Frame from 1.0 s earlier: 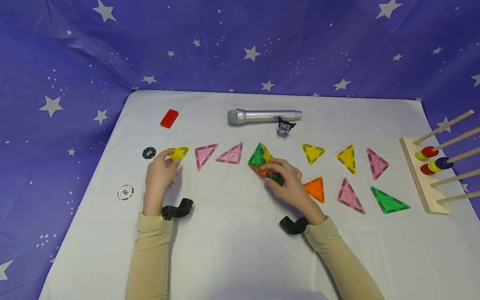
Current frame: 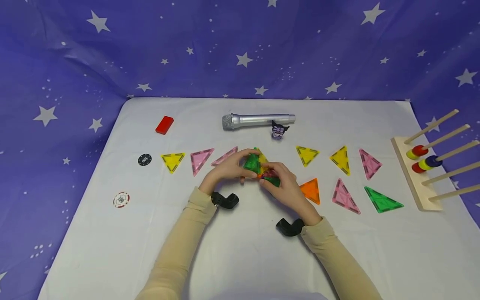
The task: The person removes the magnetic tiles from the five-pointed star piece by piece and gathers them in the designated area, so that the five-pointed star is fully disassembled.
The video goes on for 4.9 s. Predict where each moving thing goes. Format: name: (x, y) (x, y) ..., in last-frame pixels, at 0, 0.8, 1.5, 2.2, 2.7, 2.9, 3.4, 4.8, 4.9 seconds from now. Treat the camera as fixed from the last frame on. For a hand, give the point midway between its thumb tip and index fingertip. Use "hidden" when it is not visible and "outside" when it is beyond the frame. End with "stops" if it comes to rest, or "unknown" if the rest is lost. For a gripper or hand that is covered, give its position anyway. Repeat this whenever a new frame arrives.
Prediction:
green triangle tile: (252, 163) (246, 167) (216, 188) (214, 185) stops
yellow right-triangle tile: (262, 159) (262, 159) (262, 159) (262, 159) (261, 170) (263, 170) (259, 167) stops
left hand: (258, 164) (251, 170) (223, 189) (219, 179) (258, 161) (264, 162) (261, 165) stops

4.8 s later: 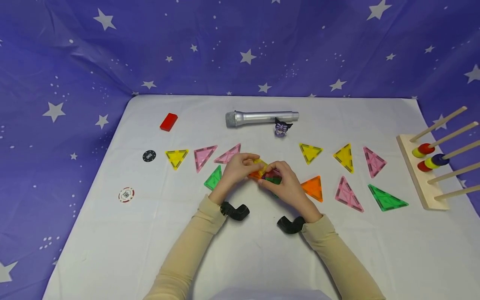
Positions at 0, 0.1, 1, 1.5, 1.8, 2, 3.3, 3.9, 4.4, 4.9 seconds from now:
yellow right-triangle tile: (260, 166) (260, 166) (252, 165) (200, 180) (187, 188) stops
orange triangle tile: (256, 175) (256, 175) (256, 175) (256, 175) (256, 175) (256, 175) (257, 173) (232, 169) (155, 182) (157, 192)
left hand: (261, 162) (260, 162) (250, 162) (197, 178) (183, 185) (185, 188) (255, 167) (230, 165) (152, 184) (152, 195)

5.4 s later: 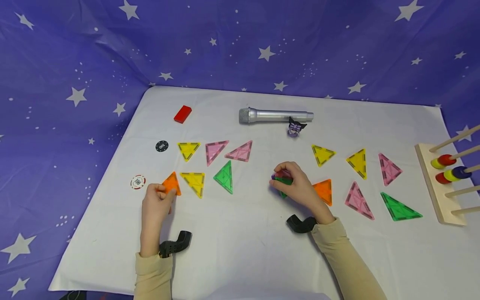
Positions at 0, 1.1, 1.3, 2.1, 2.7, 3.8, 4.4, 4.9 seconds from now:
purple triangle tile: (273, 178) (274, 177) (274, 178) (273, 182) (266, 151) (274, 150) stops
green triangle tile: (283, 184) (285, 185) (284, 185) (285, 184) (283, 186) (284, 183) (276, 185) (269, 187)
left hand: (167, 190) (273, 178) (272, 178) (268, 179) (261, 149) (275, 183) (267, 179) (263, 184)

